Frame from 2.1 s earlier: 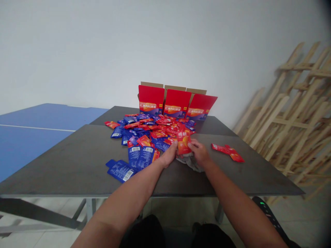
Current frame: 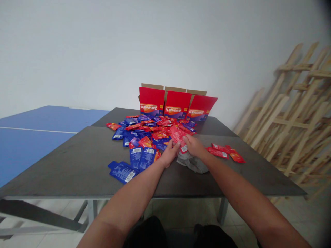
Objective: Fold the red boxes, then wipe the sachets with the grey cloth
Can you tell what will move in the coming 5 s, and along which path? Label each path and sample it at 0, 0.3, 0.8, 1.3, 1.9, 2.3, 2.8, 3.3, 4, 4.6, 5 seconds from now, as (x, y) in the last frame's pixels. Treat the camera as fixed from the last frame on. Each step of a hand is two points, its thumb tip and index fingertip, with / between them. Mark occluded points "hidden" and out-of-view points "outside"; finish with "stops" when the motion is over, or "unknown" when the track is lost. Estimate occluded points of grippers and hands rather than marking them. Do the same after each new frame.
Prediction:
grey cloth: (192, 163) (198, 158) (199, 155) (205, 156) (198, 154) (199, 154) (202, 155) (199, 154) (199, 156) (200, 154) (204, 155)
red sachet: (179, 138) (171, 139) (173, 145) (178, 155) (172, 149) (176, 153) (174, 151) (174, 154) (171, 145) (176, 147) (179, 157)
right hand: (183, 137)/(182, 141) (175, 151)/(177, 146) (182, 156)/(178, 153) (185, 149)/(182, 142) (178, 160)/(172, 155) (180, 152)/(176, 148) (184, 149)/(182, 146) (178, 154)/(174, 150) (190, 143)/(190, 142) (180, 155)/(176, 151) (187, 145)/(186, 143)

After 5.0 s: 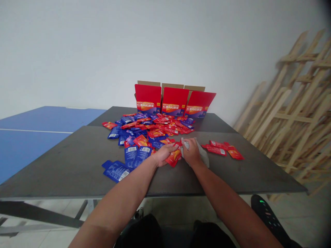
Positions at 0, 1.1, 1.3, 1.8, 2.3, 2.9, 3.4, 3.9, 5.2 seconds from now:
grey cloth: (200, 153) (197, 153) (194, 152) (194, 153) stops
red sachet: (175, 156) (173, 152) (170, 148) (173, 154) (169, 145) (174, 144) (203, 135) (212, 153) (218, 157)
left hand: (179, 147)/(181, 146) (175, 141)/(180, 148) (172, 139)/(177, 144) (179, 144)/(181, 147) (170, 138)/(175, 142) (177, 143)/(171, 137) (184, 154)/(183, 147) (183, 153)/(183, 148) unknown
right hand: (184, 143)/(183, 141) (184, 142)/(183, 140) (178, 150)/(176, 146) (180, 146)/(179, 143) (183, 143)/(181, 141) (176, 147)/(175, 148) (204, 139)/(204, 139) (218, 157)/(216, 155) (161, 149)/(161, 147)

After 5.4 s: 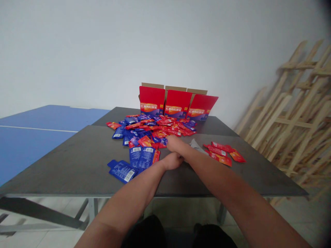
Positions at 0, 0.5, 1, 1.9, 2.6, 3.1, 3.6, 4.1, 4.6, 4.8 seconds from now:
grey cloth: (197, 147) (197, 147) (199, 153) (202, 152) (202, 153) (200, 152) (199, 153) (197, 153) stops
blue sachet: (165, 141) (181, 138) (171, 141) (181, 150) (178, 150) (179, 154) (176, 149) (178, 155) (176, 147) (174, 143)
left hand: (184, 162)/(190, 160) (174, 138)/(177, 140) (168, 138)/(170, 136) (179, 144)/(181, 145) (174, 140)/(180, 144) (178, 143)/(182, 149) (175, 140)/(181, 146) (182, 147)/(181, 152) (175, 143)/(178, 143) (174, 140)/(174, 140)
right hand: (168, 144)/(166, 142) (180, 137)/(182, 135) (178, 155)/(178, 147) (181, 151)/(178, 149) (180, 154)/(177, 150) (181, 149)/(178, 146) (181, 152)/(179, 149) (182, 148)/(180, 146) (193, 142)/(192, 141) (187, 148)/(185, 146)

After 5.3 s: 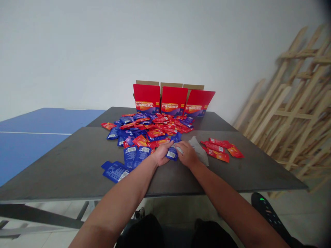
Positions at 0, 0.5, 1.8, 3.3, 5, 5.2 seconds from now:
grey cloth: (199, 150) (199, 152) (193, 150) (186, 154) stops
blue sachet: (174, 148) (176, 150) (169, 147) (175, 145) (217, 145) (217, 145)
blue sachet: (141, 156) (141, 156) (141, 156) (141, 156) (142, 157) (154, 138)
left hand: (174, 142)/(177, 143) (176, 144)/(181, 145) (168, 137)/(174, 142) (178, 142)/(176, 141) unknown
right hand: (176, 149)/(173, 147) (188, 140)/(187, 139) (175, 152)/(172, 149) (180, 145)/(182, 149) (139, 156)/(144, 148) (159, 131)/(160, 133)

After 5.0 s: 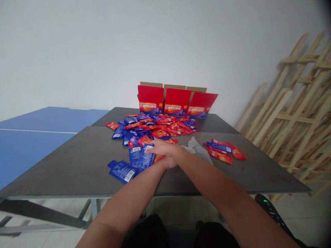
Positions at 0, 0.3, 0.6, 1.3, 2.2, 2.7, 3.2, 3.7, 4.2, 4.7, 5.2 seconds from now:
grey cloth: (199, 149) (199, 149) (199, 149) (205, 151) (206, 151) (205, 151) (206, 149) (205, 151) (200, 148) (194, 154) (193, 153)
blue sachet: (146, 156) (159, 138) (179, 138) (171, 139) (178, 147) (179, 145) (177, 146) (179, 151) (175, 144) (180, 151) (175, 142)
right hand: (143, 156)/(148, 148) (164, 131)/(164, 133) (188, 139)/(184, 140) (184, 149)/(182, 144) (183, 147)/(179, 144) (193, 140)/(192, 140) (177, 152)/(173, 150) (188, 142)/(187, 141) (175, 157)/(172, 154) (189, 141)/(188, 142) (187, 142)/(187, 142)

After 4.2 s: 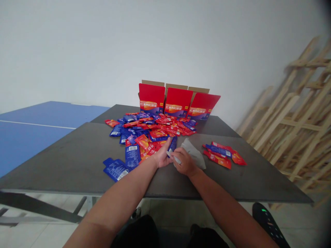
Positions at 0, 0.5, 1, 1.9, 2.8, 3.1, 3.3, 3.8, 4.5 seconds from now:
grey cloth: (193, 153) (190, 157) (189, 156) (196, 158) (192, 155) (192, 156) (191, 156) (189, 155) (187, 159)
blue sachet: (172, 145) (177, 152) (173, 143) (177, 153) (174, 152) (175, 153) (173, 150) (173, 153) (171, 146)
left hand: (171, 139)/(175, 149) (181, 146)/(181, 154) (175, 141)/(175, 141) (179, 146)/(183, 148) (175, 141)/(180, 149) (178, 143)/(183, 151) (174, 140)/(178, 149) (178, 143)/(178, 151) (173, 141)/(178, 143)
right hand: (172, 158)/(169, 155) (187, 143)/(187, 143) (186, 144)/(185, 144) (186, 144)/(185, 143) (178, 150)/(176, 149) (187, 143)/(187, 143) (183, 147)/(183, 146) (177, 152)/(175, 150) (183, 144)/(181, 144)

